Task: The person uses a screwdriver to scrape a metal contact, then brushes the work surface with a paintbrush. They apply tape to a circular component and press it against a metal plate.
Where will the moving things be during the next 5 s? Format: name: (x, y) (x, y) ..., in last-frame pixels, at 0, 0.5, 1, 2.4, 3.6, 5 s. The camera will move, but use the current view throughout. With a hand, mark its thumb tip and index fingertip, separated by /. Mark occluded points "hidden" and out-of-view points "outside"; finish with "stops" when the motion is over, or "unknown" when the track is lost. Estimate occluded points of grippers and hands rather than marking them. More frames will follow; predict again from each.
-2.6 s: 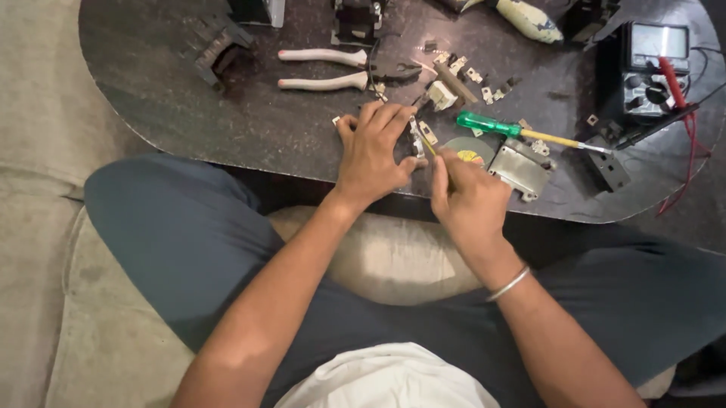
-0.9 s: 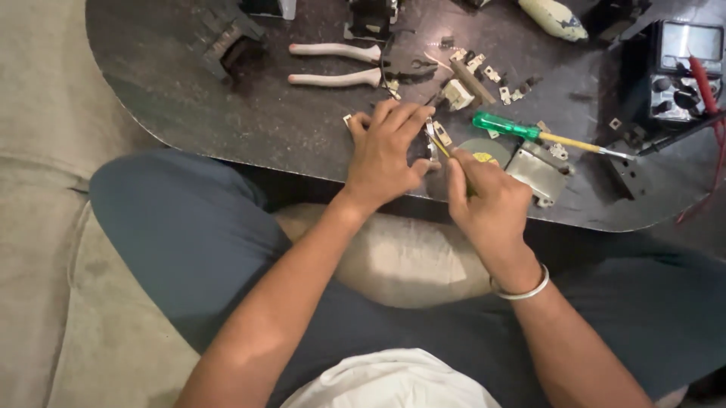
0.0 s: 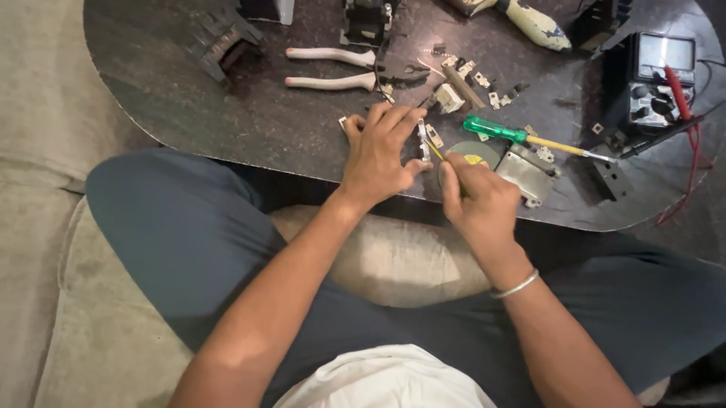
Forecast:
yellow screwdriver: (441, 158) (441, 157) (441, 155) (441, 154) (443, 147) (491, 137)
right hand: (445, 165)/(448, 156) (446, 167)/(448, 155) (445, 165)/(448, 153) (447, 163)/(448, 156) (445, 154)/(448, 147) (492, 152)/(502, 127)

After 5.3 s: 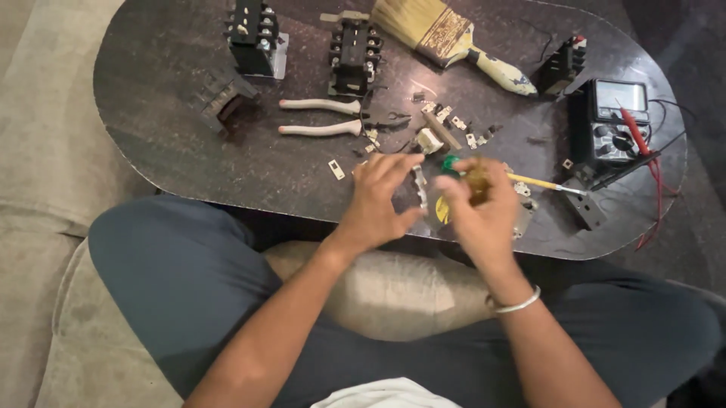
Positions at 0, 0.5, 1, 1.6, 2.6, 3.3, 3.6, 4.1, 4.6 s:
yellow screwdriver: (478, 177) (492, 175) (470, 181) (458, 177) (432, 194) (429, 192) (429, 192) (424, 187) (429, 192)
small metal contact block: (420, 186) (433, 199) (431, 206) (423, 193) stops
left hand: (422, 214)/(421, 157) (430, 229)/(441, 165) (433, 238)/(448, 169) (426, 219)/(429, 167) (425, 217)/(423, 163) stops
right hand: (442, 180)/(459, 170) (465, 178)/(459, 170) (439, 198)/(443, 171) (434, 186)/(446, 174) (445, 218)/(433, 189) (439, 219)/(430, 189) (439, 218)/(430, 189) (435, 216)/(424, 186) (440, 220)/(431, 190)

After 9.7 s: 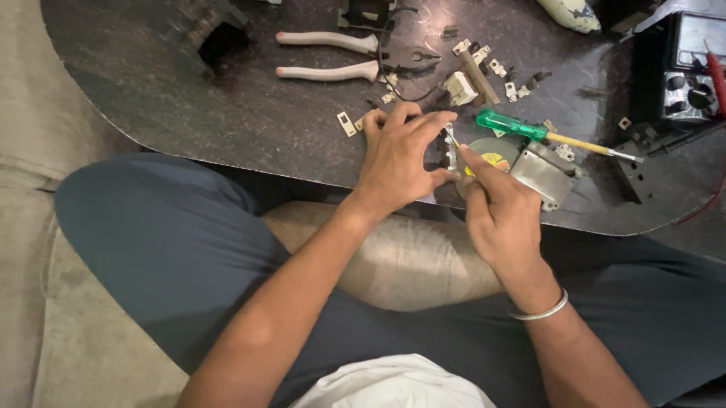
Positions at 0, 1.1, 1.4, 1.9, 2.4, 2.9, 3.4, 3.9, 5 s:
yellow screwdriver: (459, 147) (461, 143) (459, 142) (458, 140) (460, 139) (479, 148) (476, 150) (450, 139) (481, 139)
small metal contact block: (450, 147) (451, 146) (451, 145) (449, 144) (449, 145) (446, 142) (442, 134) (432, 117) (427, 100)
wide paintbrush: (568, 12) (568, 12) (568, 12) (568, 12) (568, 12) (568, 12) (568, 12) (568, 12) outside
left hand: (456, 180)/(454, 115) (456, 177)/(455, 114) (456, 177)/(455, 113) (455, 177)/(452, 112) (456, 178)/(453, 113) (450, 179)/(454, 111) (453, 171)/(451, 99) (448, 146)/(431, 72) (448, 135)/(427, 63)
right hand: (471, 180)/(464, 147) (477, 175)/(465, 143) (478, 176)/(464, 144) (476, 171)/(462, 140) (479, 174)/(465, 138) (493, 175)/(484, 141) (487, 174)/(489, 144) (453, 157)/(456, 130) outside

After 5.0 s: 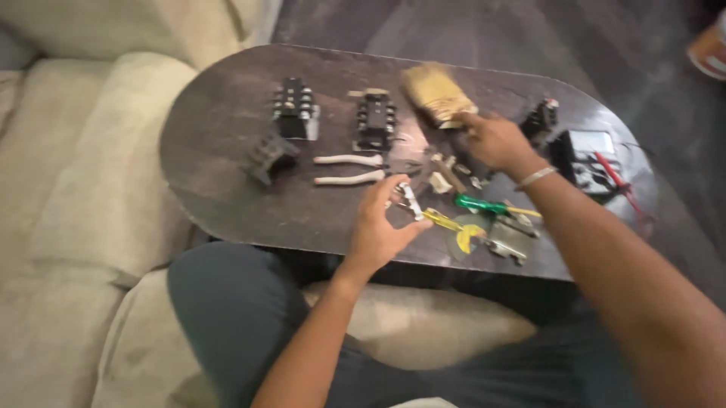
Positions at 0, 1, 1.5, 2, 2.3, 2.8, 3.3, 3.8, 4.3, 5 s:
small metal contact block: (410, 201) (437, 216) (428, 207) (439, 229) (436, 230) (435, 223) (434, 215) (438, 212) (422, 235) (438, 243)
wide paintbrush: (456, 110) (615, 200) (626, 230) (599, 233) (610, 201) (545, 227) (537, 98) (498, 100) stops
left hand: (428, 223)/(406, 178) (449, 241)/(440, 188) (439, 236)/(426, 185) (447, 243)/(430, 198) (444, 248)/(431, 194) (438, 239)/(425, 188) (450, 251)/(433, 182) (440, 247)/(439, 183) (427, 255)/(424, 212) (439, 267)/(446, 217)
right hand: (467, 136)/(454, 112) (692, 172)/(662, 176) (653, 180)/(642, 190) (614, 172)/(599, 181) (638, 139)/(625, 154) (567, 161)/(568, 164) (583, 82)/(562, 87) (530, 116)/(521, 119) (494, 231)/(498, 223) (471, 266)/(499, 218)

